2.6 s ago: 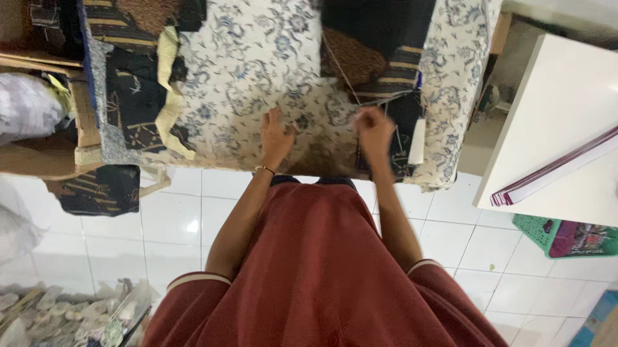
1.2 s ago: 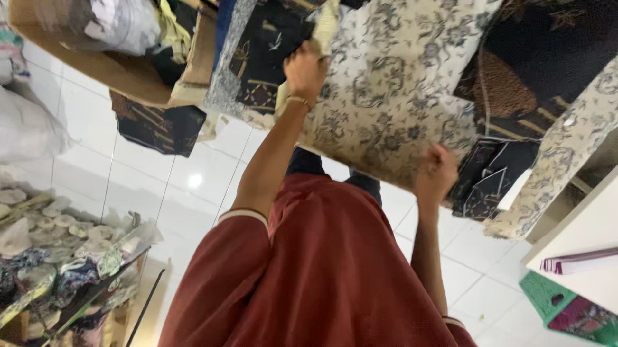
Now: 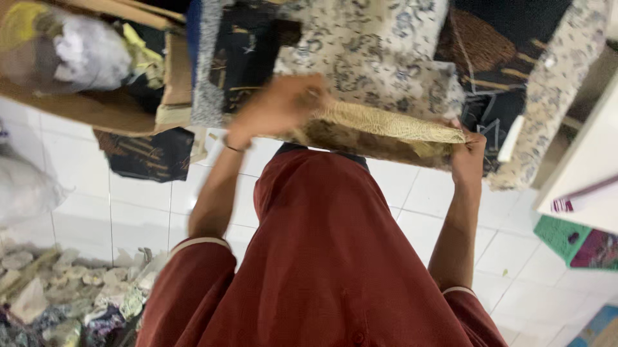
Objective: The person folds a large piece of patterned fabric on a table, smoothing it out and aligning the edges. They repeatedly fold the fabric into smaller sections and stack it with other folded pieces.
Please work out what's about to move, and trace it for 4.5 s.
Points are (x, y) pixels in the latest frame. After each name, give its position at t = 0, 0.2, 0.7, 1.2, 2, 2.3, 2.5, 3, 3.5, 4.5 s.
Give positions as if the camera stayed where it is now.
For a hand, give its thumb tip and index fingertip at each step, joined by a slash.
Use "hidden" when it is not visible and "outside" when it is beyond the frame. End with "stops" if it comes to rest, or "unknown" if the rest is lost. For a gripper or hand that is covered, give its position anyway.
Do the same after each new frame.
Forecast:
gold patterned fabric strip: (352, 116) (348, 95) (359, 83) (350, 44) (350, 44) (350, 44) (350, 44) (350, 44) (350, 44) (340, 33)
stack of black fabric pieces: (491, 125) (491, 125) (491, 125) (491, 125) (491, 125) (491, 125) (491, 125) (491, 125) (491, 125) (457, 86)
white and yellow card: (511, 139) (511, 139) (511, 139) (459, 79) (469, 89) (475, 88) (482, 87) (510, 92) outside outside
left hand: (316, 106)/(324, 95) (309, 49)/(287, 43) (305, 36)/(290, 9) (406, 94)/(395, 73) (456, 125)/(462, 91) (458, 127)/(462, 90) (457, 127)/(463, 89) (454, 133)/(462, 93) (438, 87)/(439, 57) (316, 36)/(320, 26)
right hand: (450, 126)/(439, 140) (440, 155)/(441, 171) (460, 139)/(455, 153) (463, 83)/(473, 82) (477, 87)/(483, 89) (486, 87)/(491, 90) (497, 86)/(502, 91) (542, 94)/(539, 91) outside (460, 95)/(488, 105)

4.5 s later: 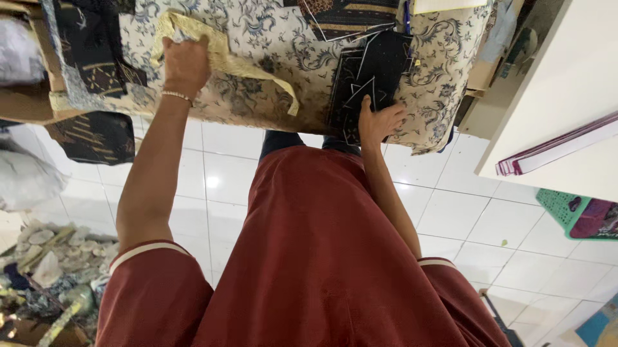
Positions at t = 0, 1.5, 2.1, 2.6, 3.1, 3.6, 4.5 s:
gold patterned fabric strip: (218, 56) (232, 77) (235, 81) (246, 81) (191, 88) (172, 86) (192, 81)
stack of black fabric pieces: (367, 85) (314, 82) (301, 84) (301, 84) (301, 84) (301, 84) (255, 51)
left hand: (200, 59)/(202, 48) (270, 92)/(275, 75) (272, 91)/(275, 71) (273, 80)/(261, 95) (256, 83)/(259, 93) (249, 81)/(256, 87) (244, 69)/(246, 82)
right hand: (365, 98)/(397, 103) (315, 108)/(320, 94) (345, 105)/(357, 84) (366, 118)/(366, 107) (302, 98)/(306, 103) (231, 79)/(239, 79) (218, 52)/(244, 69)

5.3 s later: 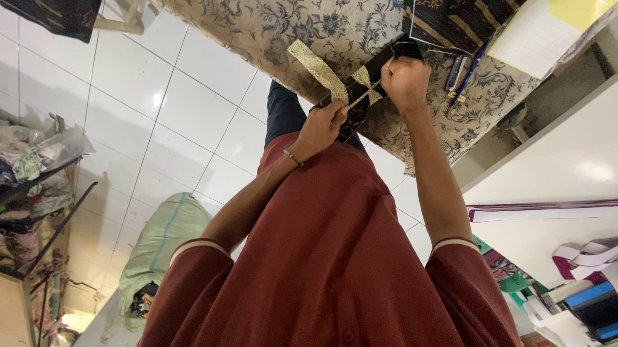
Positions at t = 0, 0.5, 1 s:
gold patterned fabric strip: (353, 101) (356, 100) (364, 93)
left hand: (346, 110)/(344, 113) (345, 116)/(342, 120) (360, 97)/(355, 102)

